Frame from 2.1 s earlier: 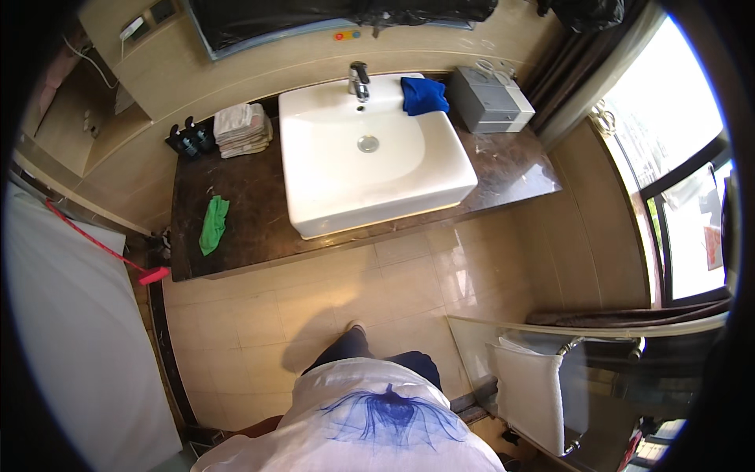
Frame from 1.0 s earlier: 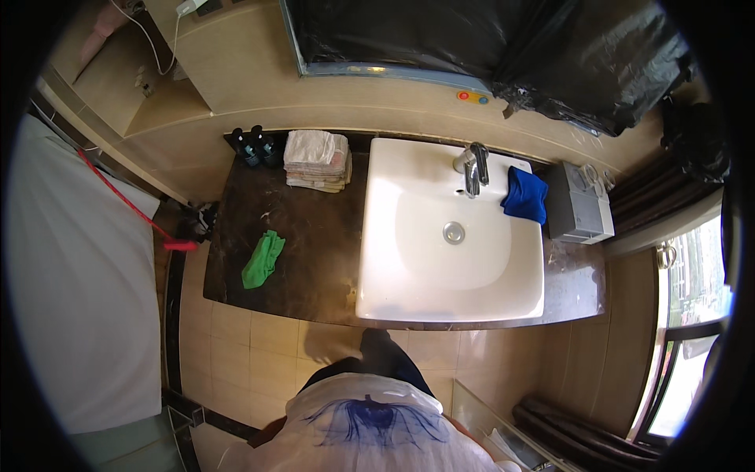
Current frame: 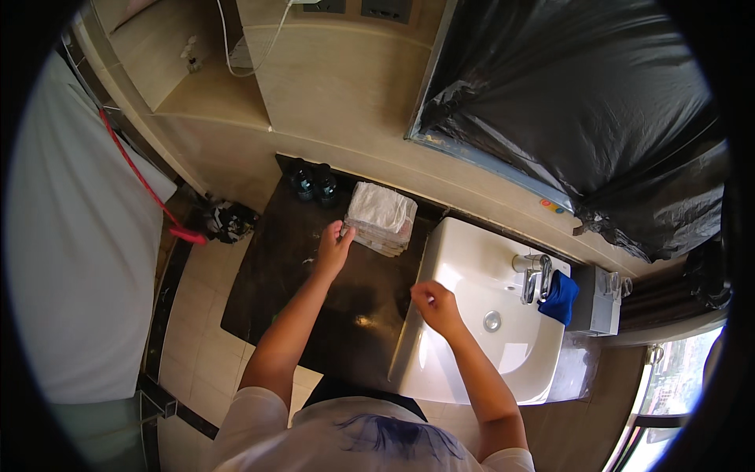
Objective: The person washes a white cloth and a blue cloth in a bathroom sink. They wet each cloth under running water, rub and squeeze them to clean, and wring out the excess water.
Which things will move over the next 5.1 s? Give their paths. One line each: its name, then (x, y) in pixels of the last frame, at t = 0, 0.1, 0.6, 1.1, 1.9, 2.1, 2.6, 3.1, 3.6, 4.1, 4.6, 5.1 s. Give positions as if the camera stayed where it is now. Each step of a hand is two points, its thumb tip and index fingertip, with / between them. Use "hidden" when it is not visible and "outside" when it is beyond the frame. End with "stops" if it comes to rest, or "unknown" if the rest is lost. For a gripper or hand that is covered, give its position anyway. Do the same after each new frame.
stack of folded cloths: (380, 222) (380, 222) (379, 224) (365, 263) stops
white cloth: (380, 208) (380, 208) (380, 210) (359, 266) (383, 278) (427, 299) (492, 336) (499, 325) (476, 328) (475, 325) (478, 334) (472, 316)
left hand: (352, 232)/(341, 223) (356, 214)/(337, 208) (358, 217)/(346, 217) (341, 281)/(325, 269) (352, 280)/(341, 270) (326, 269)/(320, 263) (449, 321)/(449, 314) (476, 322)/(477, 319) (469, 319)/(472, 305) (463, 298)/(471, 303) (475, 316)/(476, 319) (454, 307)/(447, 297)
right hand: (416, 295)/(416, 291) (404, 259)/(411, 249) (400, 233)/(404, 237) (388, 283)/(403, 272) (397, 296)/(405, 295) (420, 304)/(429, 302) (497, 331)/(498, 334) (509, 324)/(510, 326) (473, 314)/(484, 309) (480, 309)/(477, 314) (490, 309)/(491, 316) (480, 321)/(485, 314)

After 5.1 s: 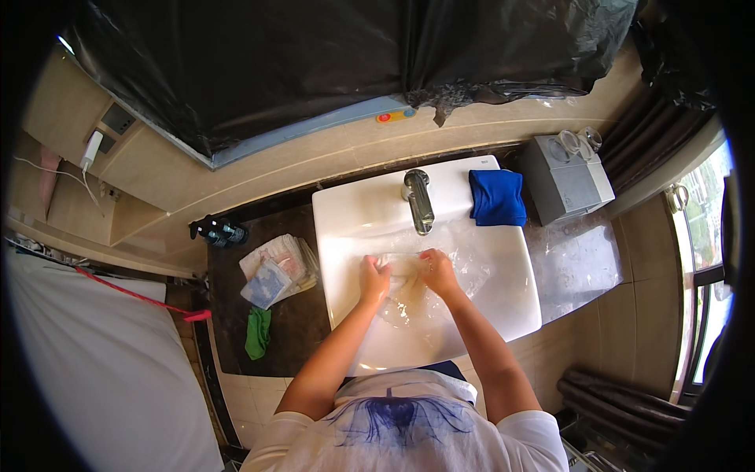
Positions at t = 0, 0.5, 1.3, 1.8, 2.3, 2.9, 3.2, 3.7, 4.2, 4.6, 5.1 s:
left hand: (386, 266)/(375, 259) (382, 263)/(380, 261) (396, 270)/(398, 263) (346, 262)/(342, 256) (406, 264)/(395, 244) (397, 248)/(413, 248) (391, 255)/(410, 256) (396, 258)/(388, 260) (386, 258)/(403, 261) (400, 269)/(408, 267) (383, 252)/(400, 253)
right hand: (423, 266)/(425, 257) (418, 270)/(427, 265) (422, 281)/(424, 271) (446, 259)/(450, 261) (428, 261)/(436, 244) (407, 248)/(405, 253) (388, 259)/(397, 270) (419, 255)/(435, 246) (380, 271)/(385, 274) (413, 244)/(422, 252) (394, 267)/(397, 258)

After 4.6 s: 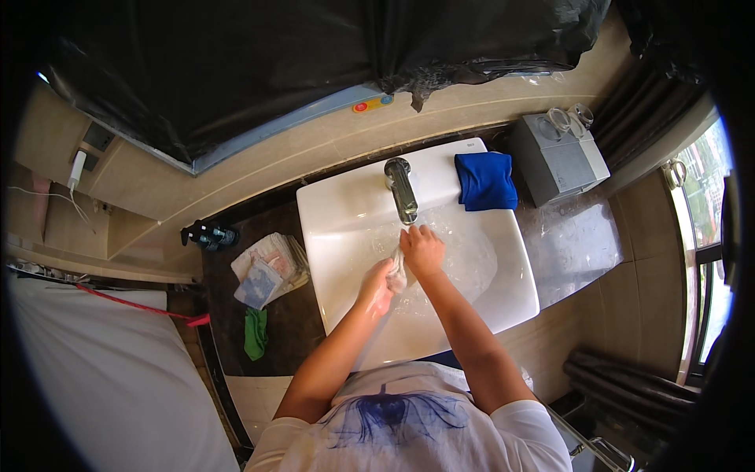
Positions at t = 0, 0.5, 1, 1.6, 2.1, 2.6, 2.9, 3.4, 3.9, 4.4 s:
white cloth: (400, 269) (389, 263) (396, 269) (401, 258) (396, 259) (407, 265) (402, 262) (405, 267) (392, 253) (406, 265)
left hand: (390, 261)/(399, 258) (372, 244)/(391, 244) (394, 252)/(407, 255) (398, 263)/(387, 243) (387, 247)/(404, 246) (392, 257)/(393, 254) (384, 259)/(381, 251) (384, 256)/(376, 251) (365, 239)/(360, 238) (389, 273)/(391, 266)
right hand: (403, 234)/(413, 242) (384, 259)/(388, 249) (398, 237)/(404, 242) (408, 258)/(417, 236) (372, 272)/(381, 275) (429, 239)/(434, 235) (419, 258)/(420, 252) (429, 252)/(437, 251) (418, 261)/(431, 252) (429, 278)/(425, 275)

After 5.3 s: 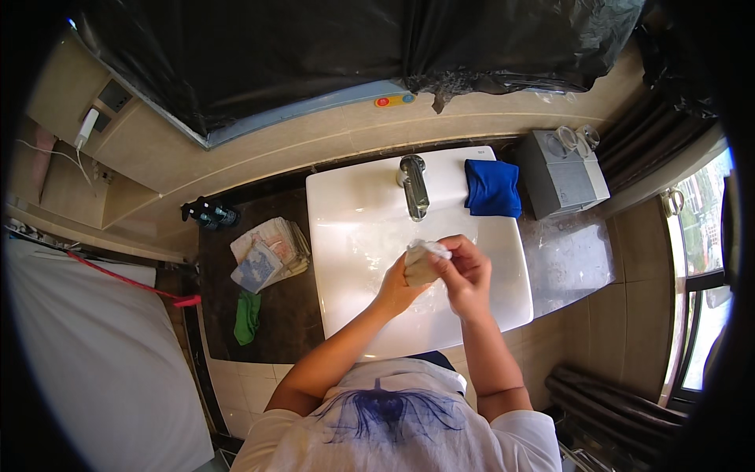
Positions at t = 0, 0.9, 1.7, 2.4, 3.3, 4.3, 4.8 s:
white cloth: (422, 261) (410, 265) (408, 271) (412, 244) (420, 247) (405, 237) (413, 240)
left hand: (434, 281)/(426, 252) (404, 256)/(403, 247) (414, 242)/(420, 249) (405, 226)/(407, 229) (420, 204)/(428, 207) (392, 223)/(388, 218) (402, 222)/(406, 225)
right hand: (433, 256)/(434, 250) (433, 238)/(429, 253) (398, 265)/(406, 269) (425, 218)/(437, 198) (418, 193)/(418, 174) (420, 222)/(416, 216) (435, 215)/(427, 225)

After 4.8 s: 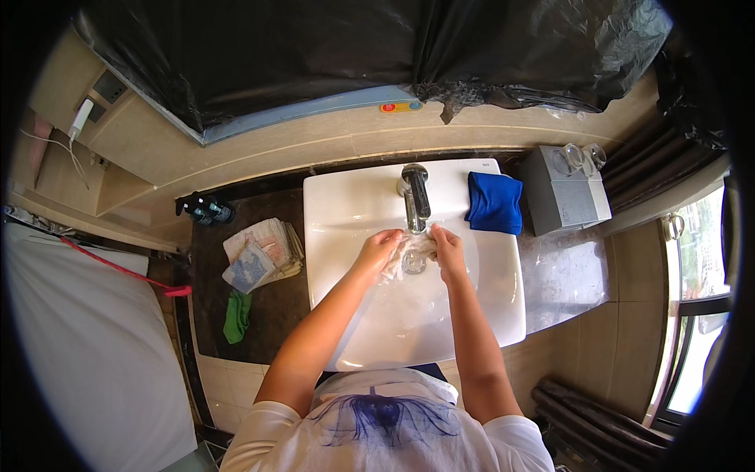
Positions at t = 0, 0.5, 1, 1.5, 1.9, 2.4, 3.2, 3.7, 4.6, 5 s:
white cloth: (409, 250) (421, 250) (412, 251) (416, 260) (407, 264) (395, 250) (405, 262) (391, 249) (394, 243) (402, 246)
left hand: (399, 232)/(403, 234) (411, 253)/(410, 255) (394, 229)/(407, 228) (409, 235)/(416, 244) (409, 237)/(417, 247) (391, 226)/(397, 242) (403, 234)/(411, 238) (370, 232)/(383, 225) (377, 223)/(382, 219) (383, 223)/(405, 226)
right hand: (433, 226)/(424, 236) (438, 225)/(433, 221) (419, 234)/(422, 226) (424, 228)/(428, 238) (422, 227)/(422, 237) (387, 251)/(392, 249) (418, 230)/(426, 234) (416, 238)/(417, 233) (415, 232)/(397, 229) (423, 229)/(419, 230)

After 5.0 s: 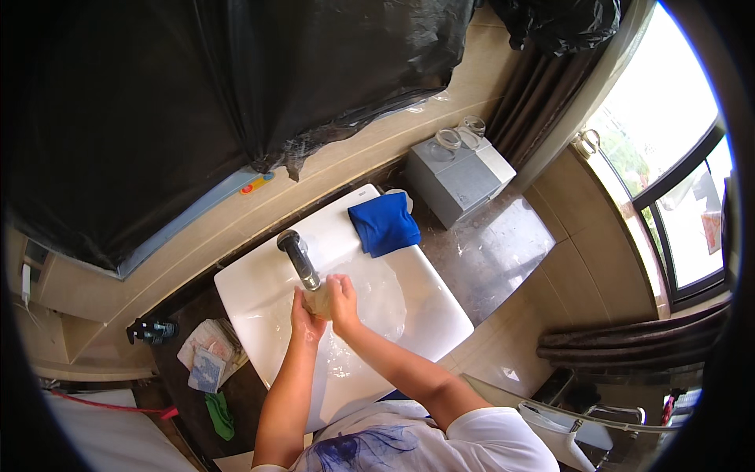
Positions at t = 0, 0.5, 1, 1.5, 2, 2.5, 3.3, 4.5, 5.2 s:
left hand: (294, 287)/(315, 282) (306, 288)/(317, 288) (324, 300)/(330, 298) (287, 303)/(299, 288) (302, 287)/(311, 287) (312, 285)/(318, 290) (287, 302)/(293, 290) (315, 291)/(321, 288) (313, 300)/(317, 296)
right hand: (327, 280)/(325, 281) (326, 279)/(326, 285) (343, 264)/(341, 265) (321, 283)/(314, 287) (322, 288)/(319, 293) (329, 282)/(328, 292) (330, 290)/(331, 291) (333, 276)/(337, 284) (323, 287)/(317, 280)

